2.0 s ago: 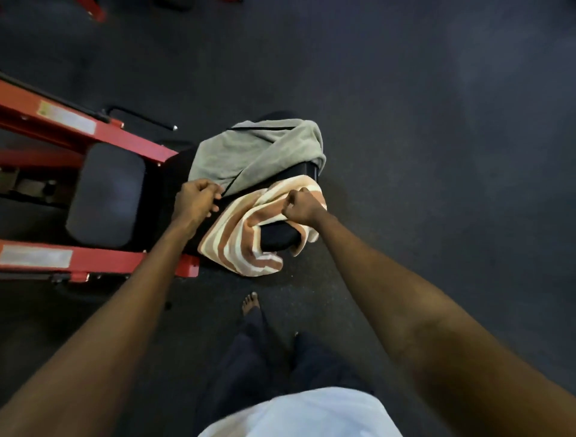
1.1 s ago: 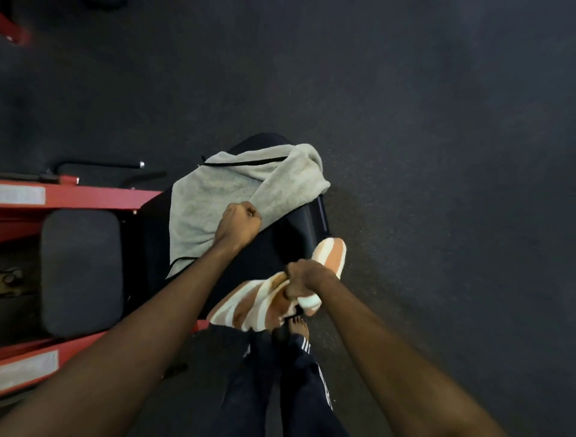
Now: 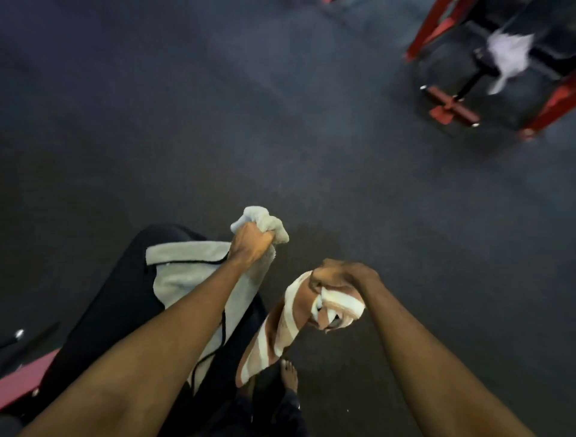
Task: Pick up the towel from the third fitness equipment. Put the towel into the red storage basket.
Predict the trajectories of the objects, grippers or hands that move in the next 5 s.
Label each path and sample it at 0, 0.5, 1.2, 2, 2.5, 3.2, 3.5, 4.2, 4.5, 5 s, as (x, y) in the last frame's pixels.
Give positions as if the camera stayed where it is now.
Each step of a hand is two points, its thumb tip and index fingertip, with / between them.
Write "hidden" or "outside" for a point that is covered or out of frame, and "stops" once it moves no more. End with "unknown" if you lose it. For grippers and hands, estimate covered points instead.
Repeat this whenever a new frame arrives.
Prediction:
gray-green towel with black trim: (220, 279) (428, 254) outside outside outside outside outside outside outside outside
orange and white striped towel: (350, 338) (556, 320) outside outside outside outside outside outside outside outside
left hand: (276, 231)/(271, 233) (527, 207)/(491, 203) outside outside outside outside outside outside outside outside

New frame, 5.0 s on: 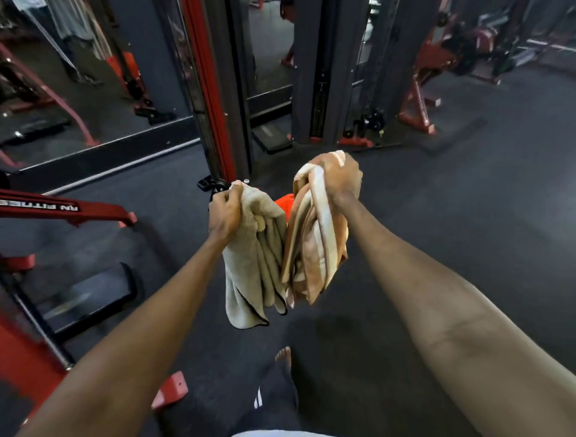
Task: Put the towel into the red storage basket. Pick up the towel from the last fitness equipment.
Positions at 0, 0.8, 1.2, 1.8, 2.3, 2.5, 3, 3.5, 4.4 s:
gray-green towel with black trim: (255, 255) (264, 153) (268, 165) (279, 211) (278, 248) (278, 233) (279, 234) (279, 234) hidden
orange and white striped towel: (315, 230) (292, 187) (293, 230) (301, 235) (301, 235) (301, 235) (301, 235) (301, 235) hidden
left hand: (236, 180)/(240, 207) (248, 123)/(252, 139) (255, 149)/(263, 157) (280, 197)/(278, 204) (287, 235)/(277, 239) (278, 217)/(273, 218) (250, 149)/(254, 151) (165, 128)/(176, 132) outside
right hand: (325, 153)/(324, 157) (289, 140)/(295, 141) (284, 217)/(289, 212) (299, 195)/(297, 195) (278, 226)/(280, 224) (278, 212)/(281, 211) (263, 155)/(263, 164) (195, 124)/(201, 133) outside/(32, 327)

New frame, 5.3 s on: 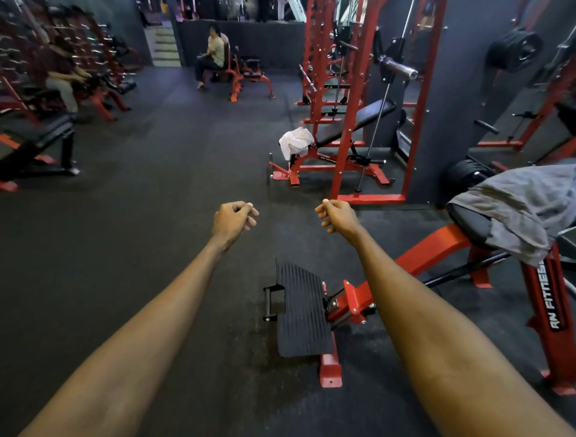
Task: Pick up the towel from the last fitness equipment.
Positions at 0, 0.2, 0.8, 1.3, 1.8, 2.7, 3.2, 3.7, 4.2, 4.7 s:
lilac and white striped towel: (296, 141) (296, 141) (296, 141) (296, 141) (296, 141) (296, 141) (296, 141) (296, 141) (295, 137) (282, 121)
left hand: (248, 205)/(256, 216) (234, 195)/(241, 204) (202, 149)/(206, 156) (209, 115)/(212, 121) (221, 98)/(224, 102) (257, 90)/(258, 93) (273, 97)/(273, 98) (287, 110)/(287, 111) (297, 107)/(297, 108) (302, 89)/(300, 91)
right hand: (326, 202)/(318, 213) (302, 189)/(296, 199) (257, 148)/(252, 158) (252, 121)/(247, 128) (253, 108)/(250, 113) (280, 103)/(280, 107) (287, 111)/(287, 115) (291, 128)/(301, 128) (292, 129)/(300, 131) (292, 108)/(294, 116)

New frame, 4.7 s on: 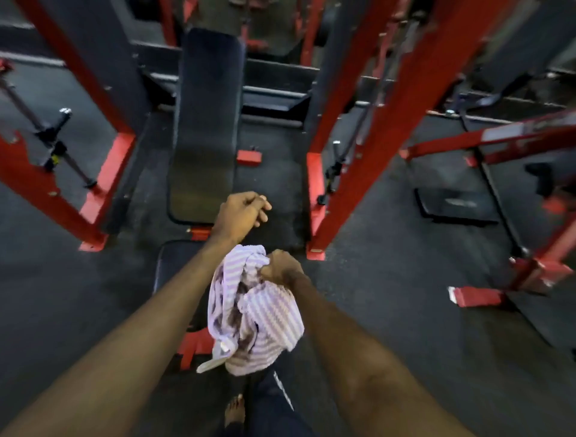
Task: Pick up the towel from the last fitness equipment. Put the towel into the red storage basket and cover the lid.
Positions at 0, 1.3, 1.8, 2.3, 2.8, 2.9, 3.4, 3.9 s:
lilac and white striped towel: (254, 311) outside outside outside outside outside outside outside
left hand: (268, 200)/(275, 211) outside outside outside outside outside outside outside
right hand: (264, 265)/(275, 268) outside outside outside outside outside outside outside

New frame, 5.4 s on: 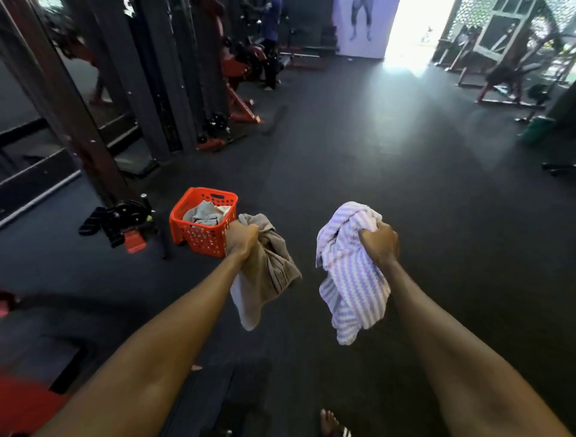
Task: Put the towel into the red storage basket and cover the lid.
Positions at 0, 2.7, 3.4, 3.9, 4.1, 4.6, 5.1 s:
lilac and white striped towel: (353, 270) (211, 197) (214, 198) (214, 198) (214, 198) hidden hidden
plain gray towel: (262, 268) (199, 207) (199, 207) (199, 207) (199, 207) hidden hidden
red perforated basket lid: (178, 219) (178, 219) (184, 207) (171, 179) (170, 163) (201, 201) (212, 215)
left hand: (254, 226)/(253, 225) (202, 208)/(191, 215) (179, 202)/(180, 207) (160, 169)/(160, 173) (152, 153)/(152, 157) (161, 196)/(167, 203) (177, 214)/(179, 223)
right hand: (362, 228)/(363, 227) (210, 199)/(208, 202) (185, 198)/(180, 197) (168, 165)/(169, 165) (164, 143)/(166, 143) (184, 180)/(185, 176) (199, 189)/(203, 187)

